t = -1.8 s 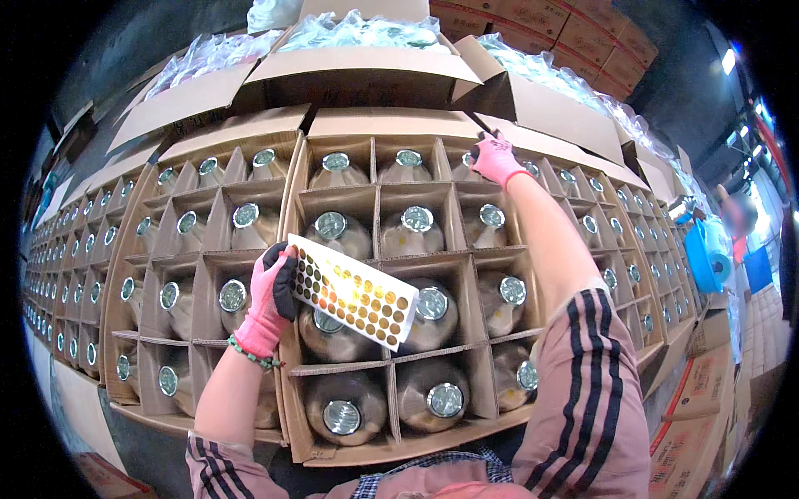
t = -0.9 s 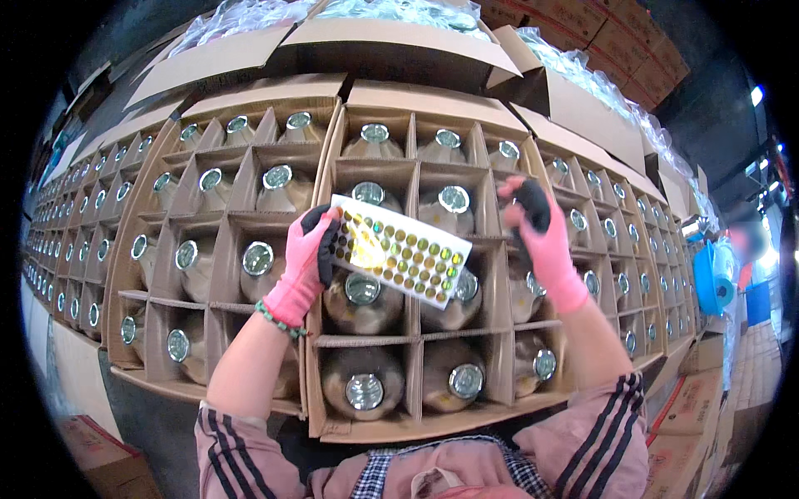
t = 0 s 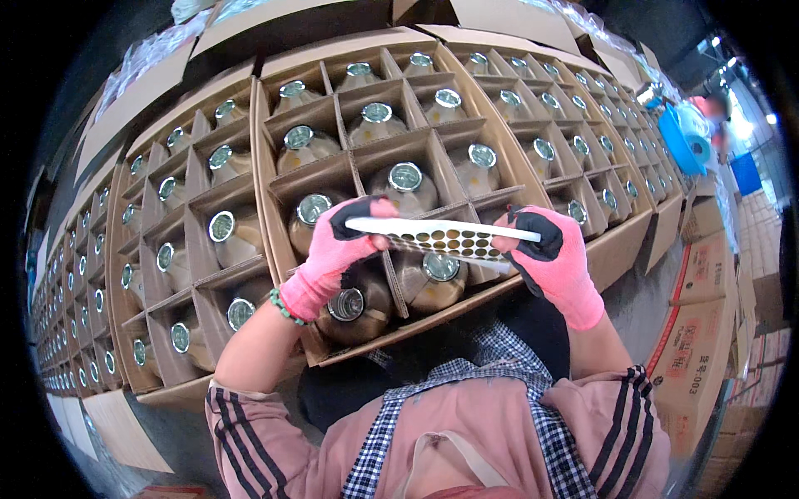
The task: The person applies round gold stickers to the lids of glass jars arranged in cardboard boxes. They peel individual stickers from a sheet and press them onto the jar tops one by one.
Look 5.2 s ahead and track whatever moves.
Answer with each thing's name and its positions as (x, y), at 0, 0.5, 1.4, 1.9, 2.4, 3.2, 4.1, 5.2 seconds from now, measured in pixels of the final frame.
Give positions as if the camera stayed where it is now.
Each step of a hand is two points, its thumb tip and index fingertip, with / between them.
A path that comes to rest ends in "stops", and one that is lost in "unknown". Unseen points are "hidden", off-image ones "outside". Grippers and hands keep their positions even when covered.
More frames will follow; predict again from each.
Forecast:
white sheet of round gold stickers: (439, 240) (439, 238) (449, 247) (446, 259) (442, 256) (449, 255) (435, 241) (422, 228)
left hand: (387, 248)/(389, 212) (391, 237)/(381, 190) (403, 258)/(399, 246) (388, 249)/(387, 244) (383, 241)/(381, 242) (381, 243)/(385, 236) (367, 219)/(373, 221) (390, 216)/(391, 216)
right hand: (503, 248)/(507, 220) (506, 248)/(509, 223) (505, 249)/(513, 226) (501, 246)/(510, 230) (502, 260)/(497, 239) (516, 247)/(510, 231) (523, 216)/(523, 204) (351, 61)/(361, 54)

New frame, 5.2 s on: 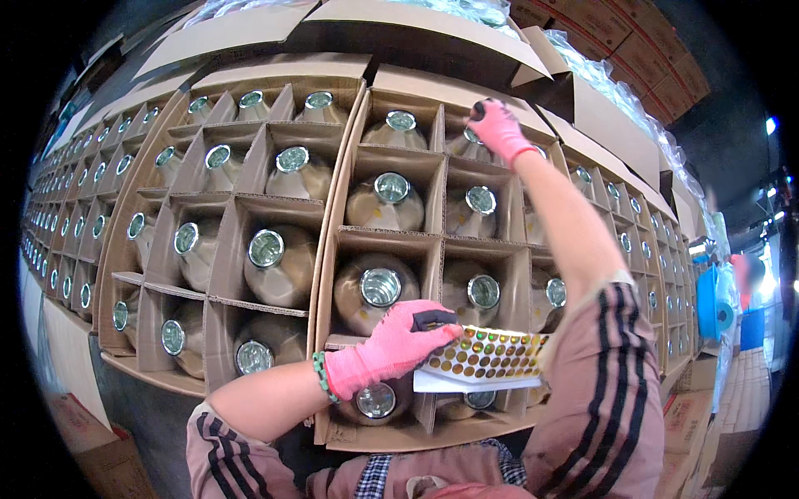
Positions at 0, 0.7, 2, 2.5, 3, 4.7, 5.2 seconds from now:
white sheet of round gold stickers: (482, 357) (490, 349) (501, 355) (497, 346) (464, 341) (580, 438) (583, 448)
left hand: (457, 334)/(453, 327) (445, 321)/(443, 307) (449, 318)/(445, 312) (463, 327)/(459, 316) (464, 324)/(457, 313) (533, 458)/(530, 441) (548, 459)/(557, 449)
right hand: (465, 120)/(477, 116) (545, 341)/(560, 308) (564, 358)/(574, 349) (447, 132)/(453, 125) (389, 132)/(387, 122) (605, 426)/(624, 384) (603, 428)/(608, 422)

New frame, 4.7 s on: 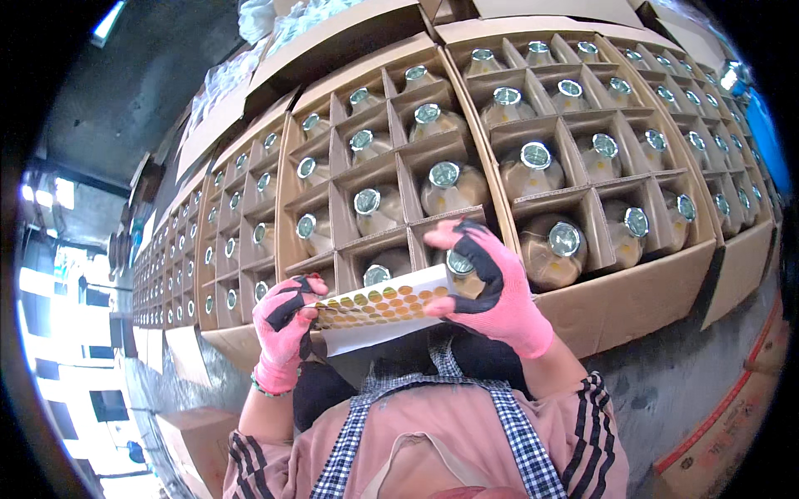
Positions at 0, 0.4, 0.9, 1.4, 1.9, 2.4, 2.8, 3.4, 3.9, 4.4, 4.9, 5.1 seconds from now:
white sheet of round gold stickers: (381, 309) (409, 331) (280, 374) (193, 336) (211, 344) (202, 325) (187, 309) (199, 315) (195, 327) (200, 341) stops
left hand: (316, 313)/(317, 299) (344, 324)/(340, 312) (260, 373)/(252, 368) (182, 348)/(184, 339) (193, 345)/(197, 335) (195, 336)/(201, 330) (167, 324)/(171, 315) (196, 307)/(199, 303) (194, 320)/(198, 316) (196, 337)/(202, 330) (206, 329)/(211, 325) (203, 329)/(209, 324)
right hand: (432, 304)/(446, 244) (465, 314)/(457, 302) (308, 354)/(302, 344) (279, 338)/(272, 320) (285, 334)/(280, 325) (270, 329)/(269, 324) (274, 331)/(270, 325) (297, 335)/(290, 315) (226, 327)/(231, 314) (202, 343)/(202, 340) (209, 342)/(206, 337) (206, 339)/(199, 335)

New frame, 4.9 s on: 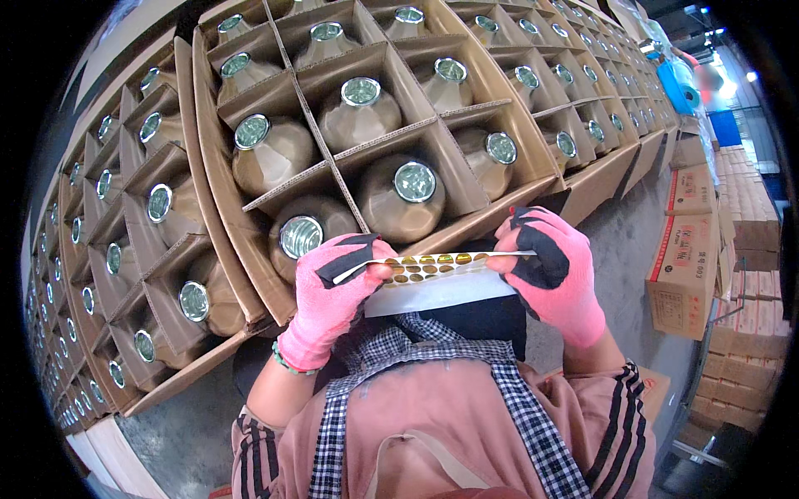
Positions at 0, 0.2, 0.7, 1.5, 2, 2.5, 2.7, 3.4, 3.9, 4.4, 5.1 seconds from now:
white sheet of round gold stickers: (439, 277) (438, 279) (451, 318) (437, 297) (433, 286) (433, 289) (455, 350) (433, 299) (419, 284) (402, 290) (116, 213)
round gold sticker: hidden hidden (513, 184) (484, 176) (484, 176) (484, 176) (484, 176) (484, 176) (484, 176) (484, 176) hidden
round gold sticker: hidden hidden hidden hidden hidden hidden (423, 198) (399, 218) stops
left hand: (392, 275)/(388, 259) (392, 274)/(388, 259) (407, 298)/(406, 282) (399, 284)/(398, 268) (394, 278)/(390, 263) (399, 281)/(396, 264) (430, 339)/(431, 325) (396, 295)/(393, 278) (393, 290)/(388, 277) (371, 290)/(368, 277) (109, 268)/(117, 242)
right hand: (499, 263)/(506, 248) (504, 253)/(508, 244) (519, 189)/(521, 181) (499, 272)/(508, 237) (494, 273)/(498, 260) (507, 276)/(505, 260) (440, 207)/(441, 195) (436, 207)/(433, 177) (474, 271)/(483, 253) (478, 278)/(469, 271) (342, 264)/(337, 254)

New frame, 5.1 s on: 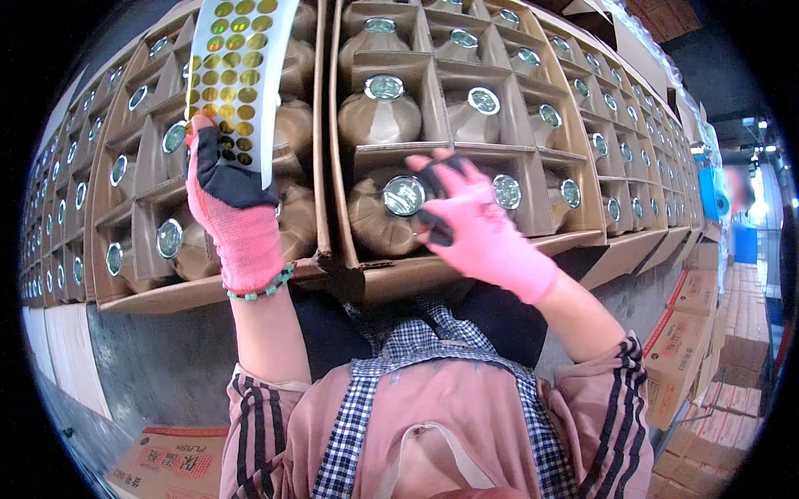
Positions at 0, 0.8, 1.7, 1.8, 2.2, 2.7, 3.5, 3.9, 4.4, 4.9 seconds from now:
white sheet of round gold stickers: (235, 81) (392, 116) (418, 190) (414, 189) (407, 182) (288, 63) (338, 78) (410, 166) (412, 182) (443, 242)
round gold sticker: hidden hidden hidden hidden hidden (447, 100) hidden hidden (373, 122) (373, 122)
left hand: (195, 129)/(214, 110) (318, 131)/(314, 115) (382, 184)/(385, 161) (377, 181)/(380, 158) (371, 169)/(373, 146) (234, 118)/(248, 104) (267, 122)/(270, 109) (375, 163)/(373, 138) (385, 172)/(384, 145) (410, 202)/(406, 191)
right hand: (435, 232)/(436, 221) (453, 228)/(457, 210) (490, 178)/(485, 153) (491, 177)/(483, 154) (478, 171)/(467, 151) (446, 113)/(449, 102) (469, 72)/(472, 52) (455, 142)/(469, 115) (460, 159)/(470, 134) (504, 110)/(509, 101)

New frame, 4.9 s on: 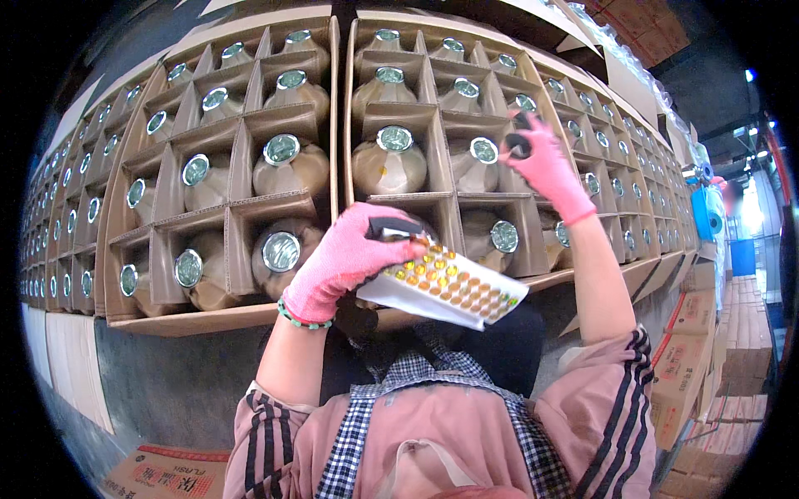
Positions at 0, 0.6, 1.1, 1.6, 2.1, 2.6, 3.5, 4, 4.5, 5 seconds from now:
white sheet of round gold stickers: (447, 284) (443, 281) (430, 253) (445, 255) (445, 246) (446, 243) (459, 250) (433, 245) (429, 242) (451, 233)
round gold sticker: (503, 155) (486, 163) (467, 172) stops
left hand: (418, 250)/(415, 239) (421, 255)/(418, 242) (415, 238)/(414, 224) (431, 244)/(426, 226) (428, 233)/(423, 219) (423, 229)/(418, 216) (425, 227)/(422, 217) (422, 227)/(418, 216) (418, 224)/(415, 211) (410, 220)/(404, 209)
right hand: (501, 160)/(505, 152) (476, 168)/(471, 150) (459, 242)/(471, 222) (478, 243)/(480, 226) (474, 237)/(474, 215) (485, 236)/(485, 223) (538, 157)/(542, 144) (457, 225)/(463, 211) (454, 228)/(450, 212) (495, 155)/(501, 140)

